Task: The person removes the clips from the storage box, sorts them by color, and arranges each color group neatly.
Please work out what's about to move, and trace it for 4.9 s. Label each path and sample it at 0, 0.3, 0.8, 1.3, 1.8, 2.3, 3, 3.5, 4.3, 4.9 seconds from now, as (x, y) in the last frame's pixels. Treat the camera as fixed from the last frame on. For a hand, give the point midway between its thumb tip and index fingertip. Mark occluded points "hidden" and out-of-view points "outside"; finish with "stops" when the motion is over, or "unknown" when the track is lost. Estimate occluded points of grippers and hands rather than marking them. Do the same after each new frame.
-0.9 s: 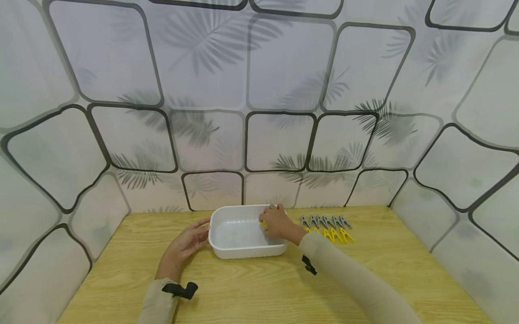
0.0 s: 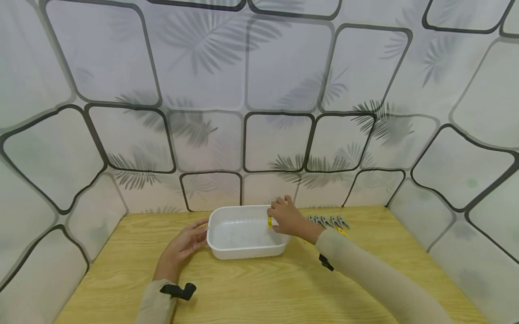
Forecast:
yellow clothespin: (270, 221) (275, 219) (291, 212) (318, 210) (339, 213) (350, 221) (352, 228) (354, 230) stops
right hand: (271, 222) (276, 218) (294, 213) (321, 211) (342, 216) (352, 222) (356, 229) (359, 232) (359, 238) (357, 240)

